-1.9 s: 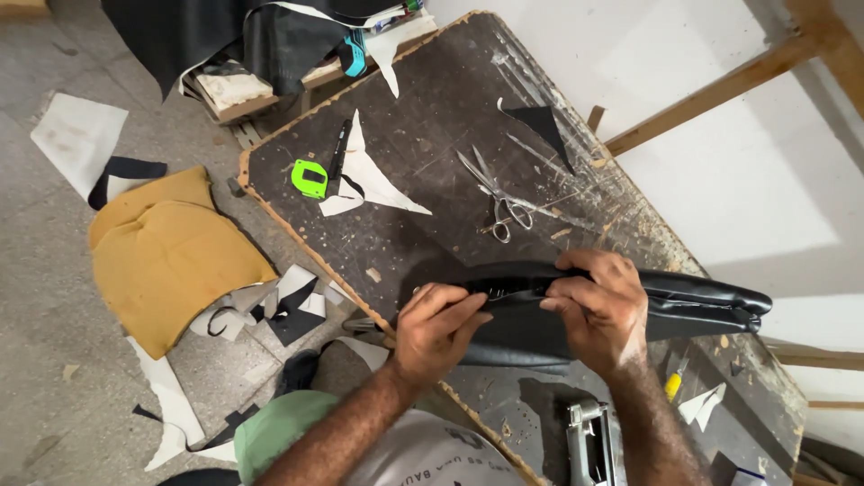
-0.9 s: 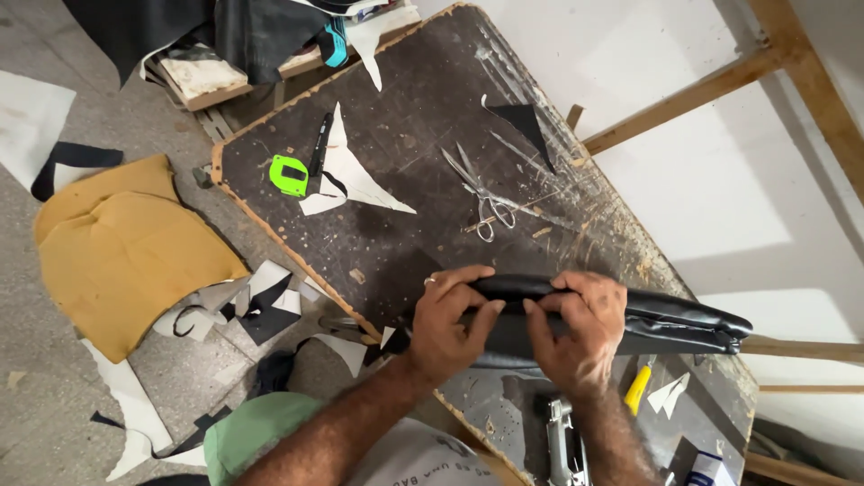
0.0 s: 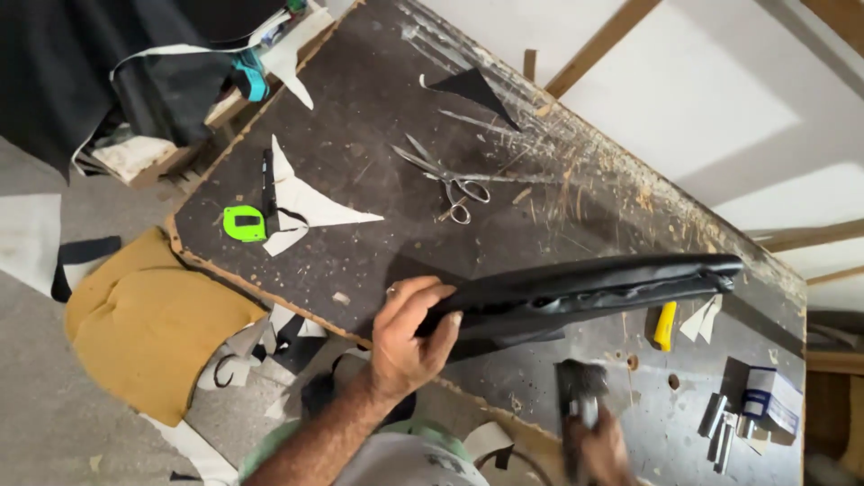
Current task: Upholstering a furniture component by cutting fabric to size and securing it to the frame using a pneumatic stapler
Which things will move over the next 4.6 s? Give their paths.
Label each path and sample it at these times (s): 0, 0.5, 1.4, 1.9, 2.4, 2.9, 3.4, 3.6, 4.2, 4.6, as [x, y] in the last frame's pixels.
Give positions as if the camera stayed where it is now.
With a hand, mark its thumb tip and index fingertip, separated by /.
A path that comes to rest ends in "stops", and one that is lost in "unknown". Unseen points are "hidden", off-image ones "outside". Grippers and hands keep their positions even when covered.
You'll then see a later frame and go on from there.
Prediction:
black vinyl upholstered panel: [547, 297] [532, 291] [531, 283] [561, 287] [557, 288] [543, 287] [546, 293] [555, 297] [620, 253] [684, 274]
silver pneumatic stapler: [583, 405] [569, 449] [592, 464] [594, 439] [600, 436] [590, 431] [565, 419] [564, 438] [655, 414] [720, 420]
left hand: [454, 311]/[451, 289] [459, 319]/[454, 306] [467, 327]/[475, 299] [492, 327]/[510, 319] [511, 314]/[495, 319] [452, 333]/[487, 299] [461, 367]/[463, 289] [448, 340]/[428, 298] [600, 272]/[639, 232] [668, 283]/[690, 274]
right hand: [572, 420]/[572, 416] outside/[569, 460] outside/[575, 474] [558, 457]/[575, 447] [562, 456]/[568, 460] [553, 460]/[568, 461] [537, 449]/[549, 453] [545, 465]/[554, 465] [589, 386]/[605, 369] [684, 296]/[689, 283]

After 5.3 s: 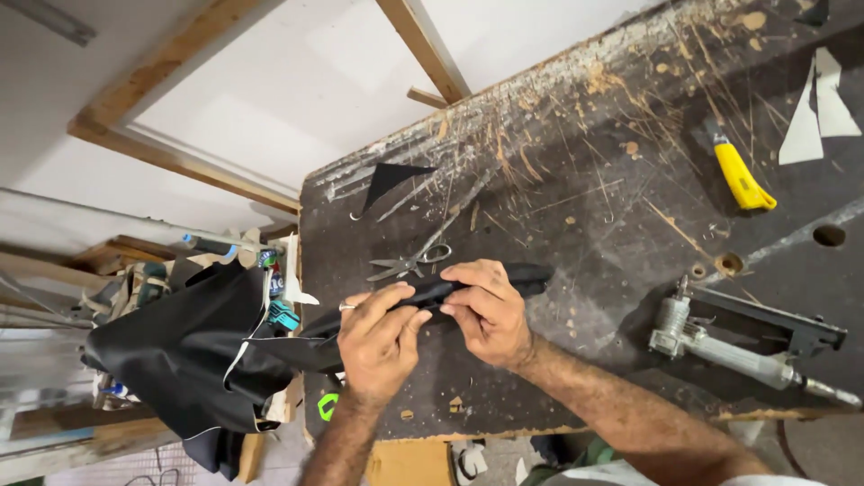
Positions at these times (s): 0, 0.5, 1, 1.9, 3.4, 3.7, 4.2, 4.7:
black vinyl upholstered panel: [429, 297] [424, 300] [419, 307] [410, 328] [386, 356] [375, 348] [372, 353] [382, 348]
silver pneumatic stapler: [736, 340] [736, 340] [597, 328] [458, 311] [295, 404] [284, 421] [236, 441] [195, 472]
left hand: [428, 309]/[419, 316] [417, 280]/[409, 261] [410, 262]/[401, 249] [410, 257]/[401, 248] [389, 319]/[368, 292] [368, 336]/[347, 287] [358, 346]/[342, 307] [373, 339]/[352, 304]
right hand: [442, 304]/[445, 306] [626, 318]/[649, 279] [603, 331]/[598, 327] [497, 279]/[495, 299] [380, 352]/[413, 394] [383, 357]/[415, 408] [350, 368]/[378, 419] [327, 402]/[348, 446]

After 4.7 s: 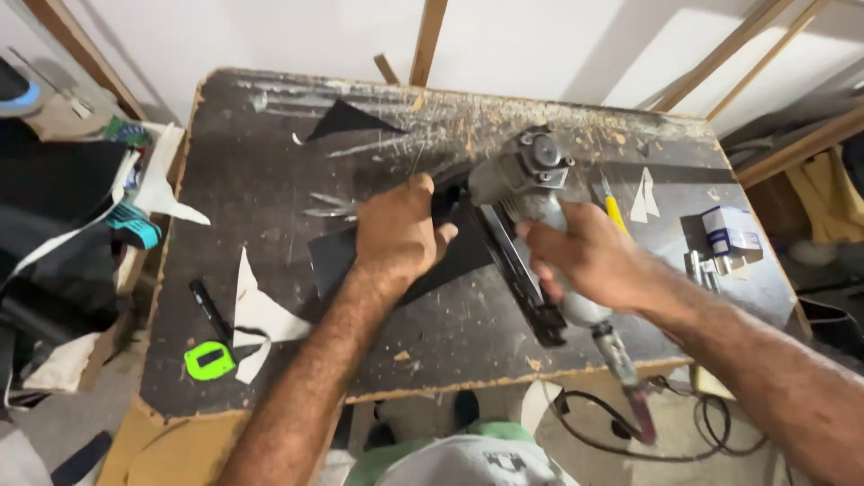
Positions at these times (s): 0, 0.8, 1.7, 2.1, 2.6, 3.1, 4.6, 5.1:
black vinyl upholstered panel: [452, 243] [456, 234] [428, 336] [421, 346] [414, 332] stops
silver pneumatic stapler: [529, 223] [637, 275] [605, 300] stops
metal scissors: [340, 208] [340, 208] [340, 208] [340, 208] [385, 195] [583, 347] [586, 386] [554, 418]
yellow utility knife: [613, 208] [613, 208] [578, 215] [530, 231] stops
left hand: [451, 229]/[423, 191] [461, 227]/[424, 191] [370, 385]/[348, 408] [384, 418]/[373, 433] [456, 411]/[443, 424] [477, 404]/[475, 406] [495, 420]/[508, 412] [494, 425]/[503, 416]
right hand: [518, 240]/[542, 284] [555, 278]/[556, 249] [577, 232]/[585, 224] [413, 224]/[415, 212] [403, 193]/[403, 177] [607, 353]/[597, 338] [599, 387]/[597, 372] [561, 418]/[564, 401]

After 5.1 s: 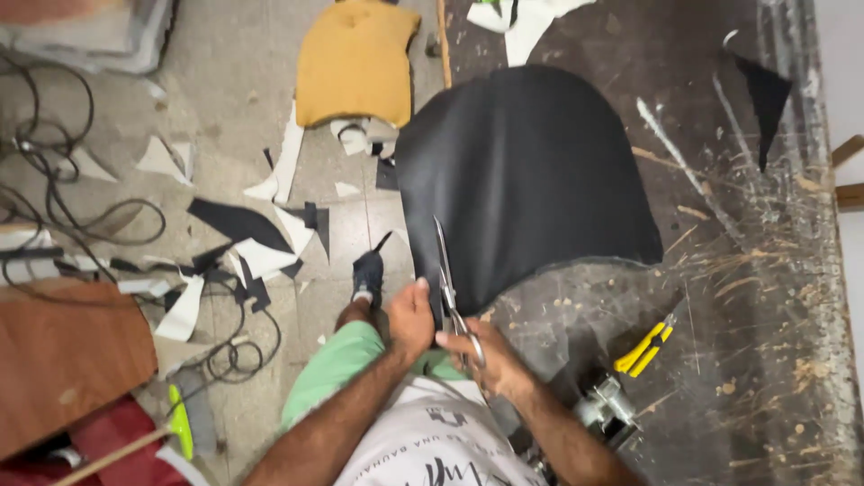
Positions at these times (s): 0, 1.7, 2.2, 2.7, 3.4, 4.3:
black vinyl upholstered panel: [520, 182] [525, 167] [525, 167] [492, 208] [464, 244] [690, 208]
metal scissors: [451, 300] [415, 123] [444, 95] [447, 91] [681, 72] [681, 72]
left hand: [420, 282]/[427, 298] [232, 217]/[197, 221] unknown
right hand: [437, 339]/[454, 348] [385, 131]/[387, 152] [414, 102]/[400, 121] [416, 113]/[413, 133] [639, 96]/[649, 99] [650, 289]/[648, 287]

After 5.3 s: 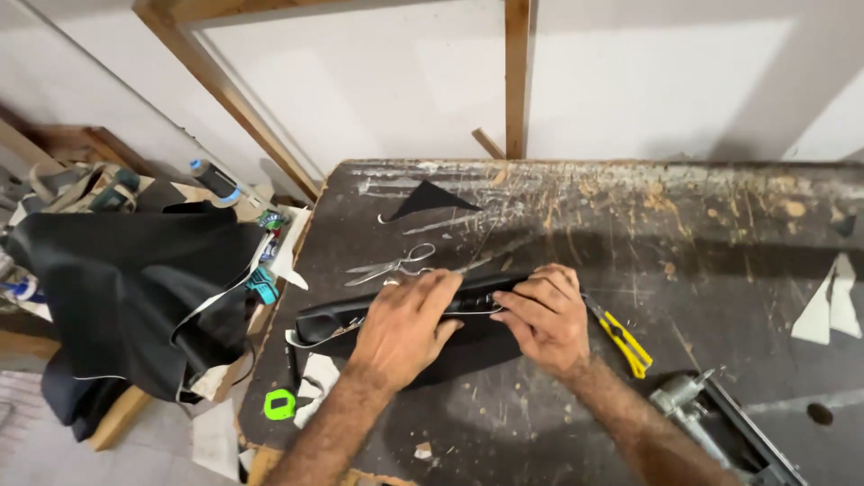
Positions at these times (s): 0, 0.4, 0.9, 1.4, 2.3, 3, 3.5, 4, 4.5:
black vinyl upholstered panel: [459, 321] [465, 326] [466, 337] [464, 346] [473, 341] [454, 329] [457, 336] [394, 344] [454, 349]
silver pneumatic stapler: [709, 425] [709, 425] [709, 425] [709, 425] [709, 425] [708, 425] [566, 392] [509, 385] [641, 463]
left hand: [457, 321]/[461, 276] [457, 338]/[460, 337] [465, 355]/[453, 354] [470, 359]/[449, 359] [470, 342]/[455, 346] [462, 299]/[457, 293] [465, 305]/[457, 302] [467, 326]/[466, 304] [452, 320]/[456, 309]
right hand: [495, 312]/[497, 297] [497, 330]/[487, 322] [495, 350]/[489, 345] [499, 339]/[499, 345] [502, 325]/[499, 333] [660, 465]/[708, 422] [559, 434]/[563, 448] [498, 423]/[513, 467] [605, 484]/[627, 440]

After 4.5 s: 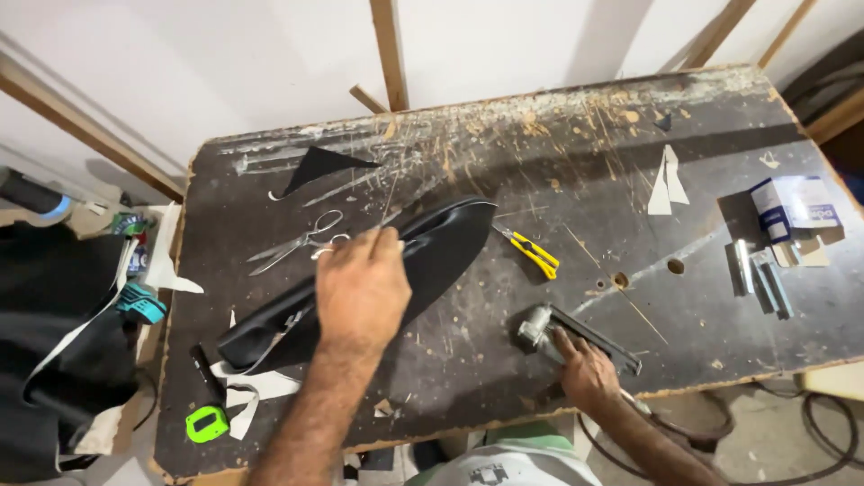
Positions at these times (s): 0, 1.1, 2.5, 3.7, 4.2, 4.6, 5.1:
black vinyl upholstered panel: [398, 277] [342, 318] [330, 287] [336, 285] [295, 319] [280, 361] [312, 355]
silver pneumatic stapler: [570, 340] [499, 363] [427, 296] [478, 351] [433, 409] [433, 409] hidden
left hand: [390, 249]/[391, 237] [322, 308]/[305, 315] [304, 286]/[303, 282] [298, 281]/[293, 274] [249, 333]/[224, 316] [230, 343]/[191, 336] [232, 362]/[217, 361]
right hand: [546, 370]/[555, 328] [337, 290]/[352, 282] [422, 328]/[439, 363] [478, 377]/[488, 381] [331, 327]/[321, 299] [246, 340]/[245, 328] [250, 353]/[259, 342]

